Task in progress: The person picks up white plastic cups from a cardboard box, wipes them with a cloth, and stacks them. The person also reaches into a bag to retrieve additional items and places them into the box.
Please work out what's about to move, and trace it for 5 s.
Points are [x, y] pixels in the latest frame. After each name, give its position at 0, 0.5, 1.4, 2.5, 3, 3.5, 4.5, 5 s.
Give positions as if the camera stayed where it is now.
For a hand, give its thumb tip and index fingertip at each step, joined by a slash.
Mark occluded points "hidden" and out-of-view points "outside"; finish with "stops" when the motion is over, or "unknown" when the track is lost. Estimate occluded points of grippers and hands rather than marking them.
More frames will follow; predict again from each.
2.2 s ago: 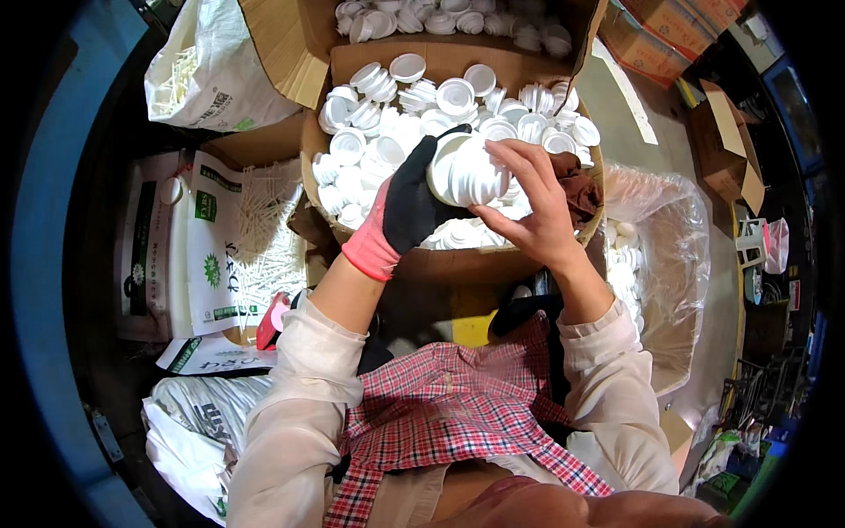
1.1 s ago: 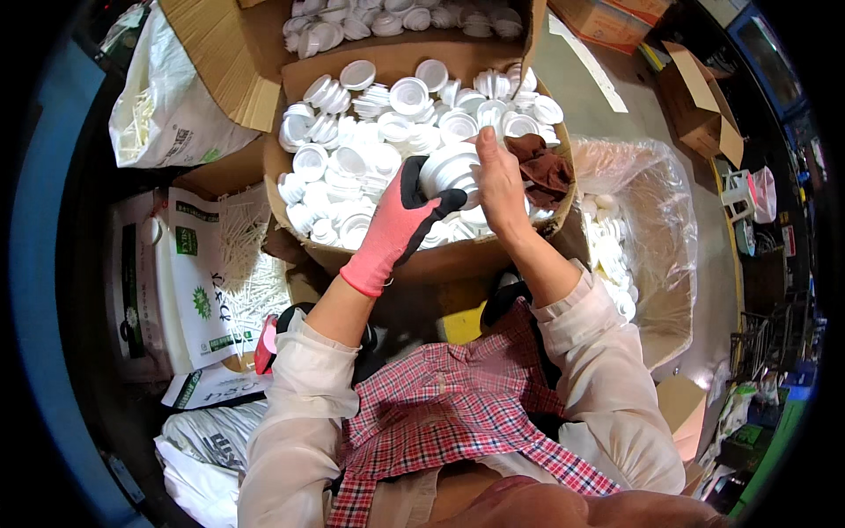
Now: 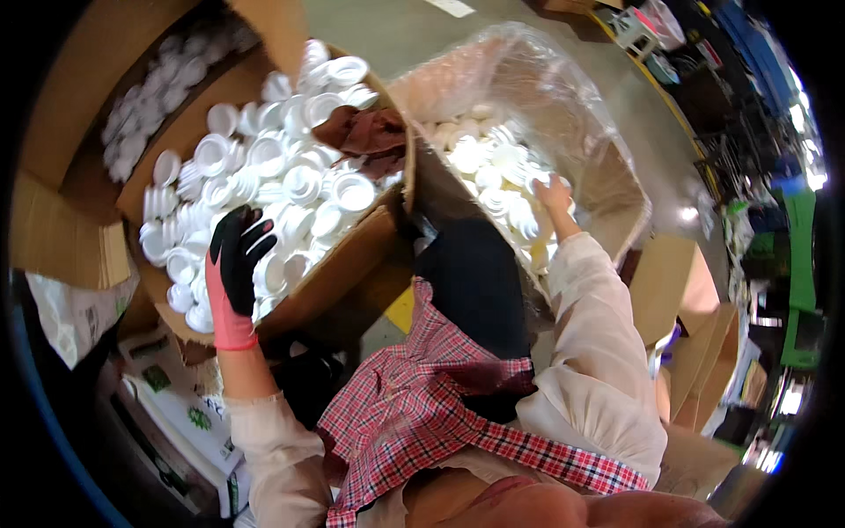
beige tape roll: [124, 382] [124, 382] [124, 382] [130, 363] [243, 235] stops
left hand: [235, 218]/[251, 203] [147, 248]/[156, 229] [197, 311]/[193, 314] [134, 370]/[127, 372] [112, 320]/[87, 307] [85, 311]/[62, 293] [79, 334]/[76, 321] [62, 341]/[55, 334]
right hand: [543, 184]/[560, 178] [358, 191]/[344, 179] [303, 303]/[278, 296] [302, 307]/[284, 298] [300, 302]/[276, 297] [307, 310]/[283, 303] stops

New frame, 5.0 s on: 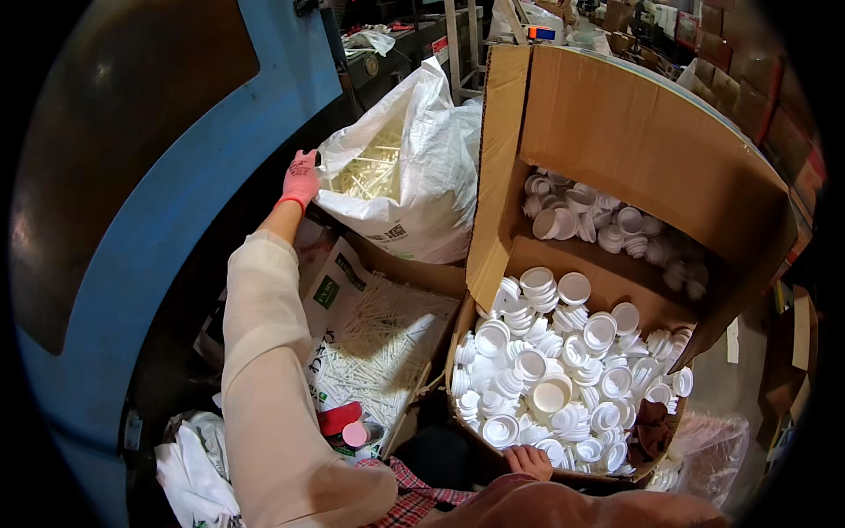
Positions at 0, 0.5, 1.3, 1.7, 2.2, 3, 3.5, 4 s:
bunch of white plastic sticks: hidden hidden hidden hidden hidden [407, 326] [349, 317] [305, 236]
left hand: [313, 171]/[314, 157] [337, 183]/[346, 167] [431, 172]/[427, 153] [368, 149]/[366, 104] [355, 359]/[325, 362] [431, 345]/[407, 323] [373, 342]/[340, 308] [321, 249]/[286, 165]

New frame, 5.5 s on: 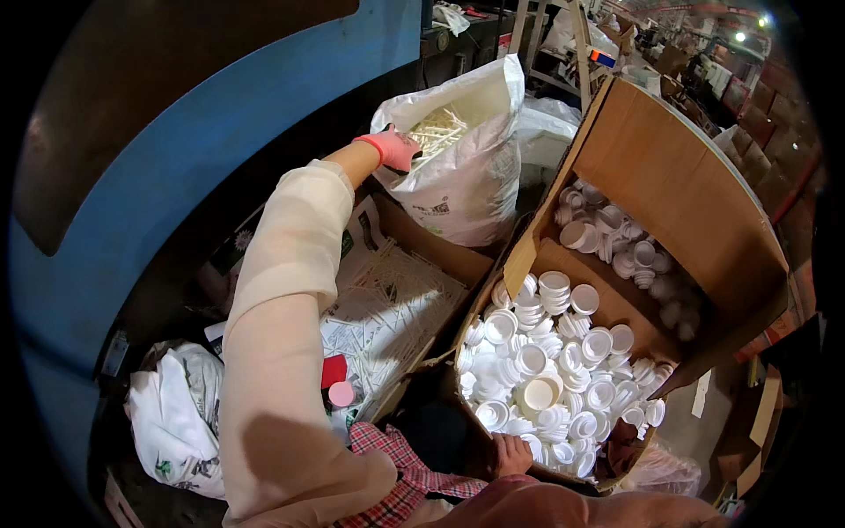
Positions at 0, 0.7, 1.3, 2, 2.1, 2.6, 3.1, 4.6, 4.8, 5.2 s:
white woven sack of plastic sticks: [456, 156] [449, 157] [451, 205] stops
bunch of white plastic sticks: hidden hidden hidden hidden hidden hidden [416, 314] [352, 234] [400, 77] [432, 108]
left hand: [407, 168]/[418, 147] [410, 128]/[403, 117] [354, 248]/[361, 233] [425, 287]/[419, 265] [416, 288]/[410, 265] [406, 271]/[383, 255] [439, 326]/[428, 302] [365, 277]/[338, 222] [405, 130]/[374, 53] [457, 108]/[439, 66]
right hand: [491, 457]/[494, 435] [492, 453]/[494, 435] [493, 461]/[498, 440] [501, 465]/[499, 454] [501, 466]/[498, 455] [499, 470]/[499, 461] [500, 464]/[498, 452] [490, 458]/[494, 437] stops

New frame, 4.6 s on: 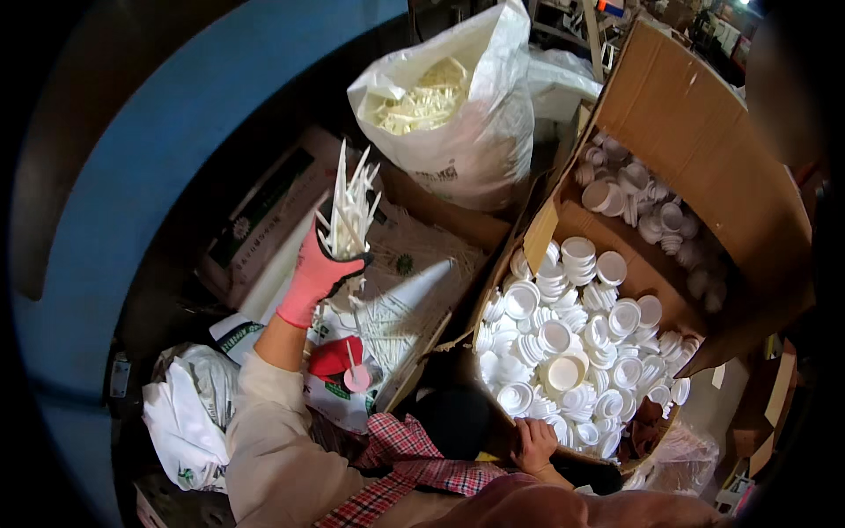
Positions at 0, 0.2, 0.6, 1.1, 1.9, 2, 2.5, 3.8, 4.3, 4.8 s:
bunch of white plastic sticks: [350, 211] [382, 24] [430, 61] hidden hidden hidden hidden hidden hidden hidden
bunch of white plastic sticks: hidden hidden hidden [385, 328] [409, 330] [406, 330] [388, 291] [434, 93] hidden hidden
left hand: [369, 258]/[334, 199] [395, 86]/[348, 2] [459, 59]/[434, 15] [363, 200]/[353, 186] [415, 334]/[420, 321] [412, 335]/[417, 324] [402, 296]/[372, 269] [436, 42]/[423, 17] [384, 261]/[369, 244] [415, 238]/[408, 224]
right hand: [514, 441]/[517, 420] [513, 436]/[518, 417] [512, 437]/[515, 416] [518, 440]/[521, 420] [519, 443]/[523, 423] [518, 442]/[522, 423] [516, 444]/[522, 421] [514, 439]/[516, 421] [515, 444]/[522, 424] [516, 455]/[525, 445]

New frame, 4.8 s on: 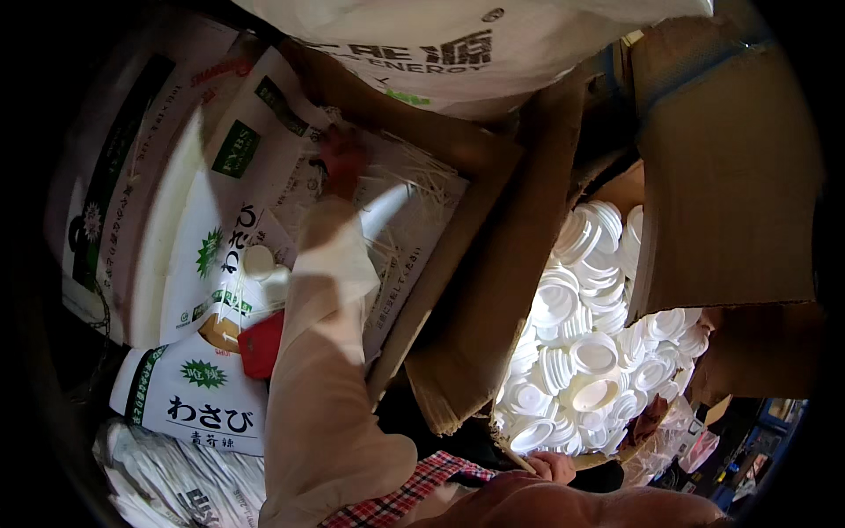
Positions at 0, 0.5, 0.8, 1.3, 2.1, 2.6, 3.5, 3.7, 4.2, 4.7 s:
white woven sack of plastic sticks: [449, 46] [449, 46] [449, 46] [449, 46] [449, 46] [449, 46] [449, 46] [449, 46] outside outside
bunch of white plastic sticks: hidden hidden hidden [364, 272] [368, 282] [331, 248] outside outside hidden hidden
left hand: [351, 149]/[339, 129] [409, 187]/[422, 170] [410, 186]/[417, 171] [322, 216]/[297, 195] [382, 306]/[388, 267] [351, 278]/[316, 216] unknown
right hand: [521, 470]/[530, 459] [525, 470]/[528, 457] [528, 467]/[528, 457] [525, 469]/[530, 453] [524, 470]/[531, 450] [521, 462]/[529, 446] [517, 462]/[531, 450] [566, 481]/[574, 482] outside [717, 33]/outside

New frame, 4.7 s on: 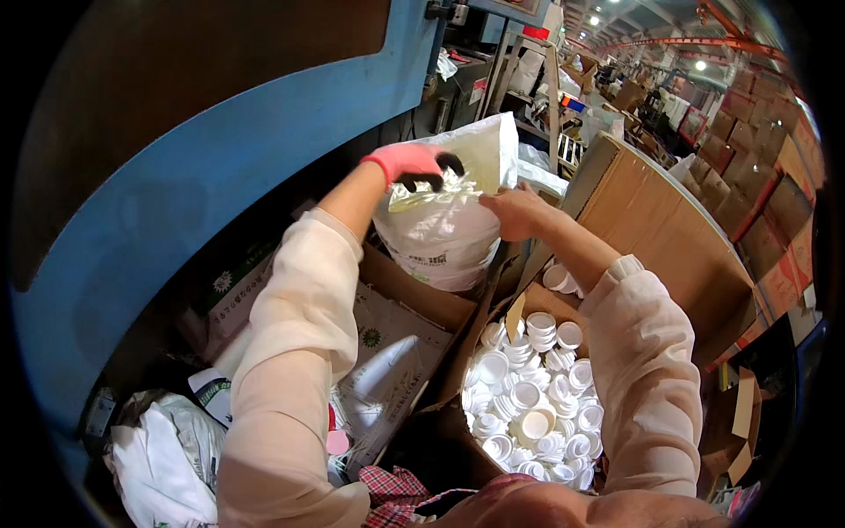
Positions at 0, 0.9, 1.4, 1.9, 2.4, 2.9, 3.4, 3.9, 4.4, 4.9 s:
white woven sack of plastic sticks: [445, 205] [441, 202] [432, 196] [427, 199] [438, 201] [430, 189] [445, 262] stops
small stack of white plastic lids: [347, 342] [347, 342] [347, 342] [347, 342] [347, 342] [347, 342] [347, 342] [347, 342] [354, 329] [524, 375]
small stack of white plastic lids: [326, 377] [326, 377] [326, 377] [326, 377] [326, 377] [326, 377] [326, 377] [319, 383] [328, 344] [418, 392]
left hand: [444, 186]/[458, 172] [433, 144]/[423, 127] [363, 152]/[354, 148] [349, 173]/[359, 157] [414, 183]/[429, 167] [406, 156]/[421, 137] [369, 228]/[364, 203] [337, 389]/[326, 363] [348, 351]/[342, 331] [406, 391]/[407, 356]
right hand: [508, 225]/[489, 213] [460, 207]/[473, 204] [461, 243]/[452, 241] [459, 239]/[451, 237] [461, 248]/[458, 244] [456, 251]/[451, 241] [526, 376]/[519, 364] [567, 448]/[565, 442] [560, 458]/[557, 453] [570, 461]/[572, 455]

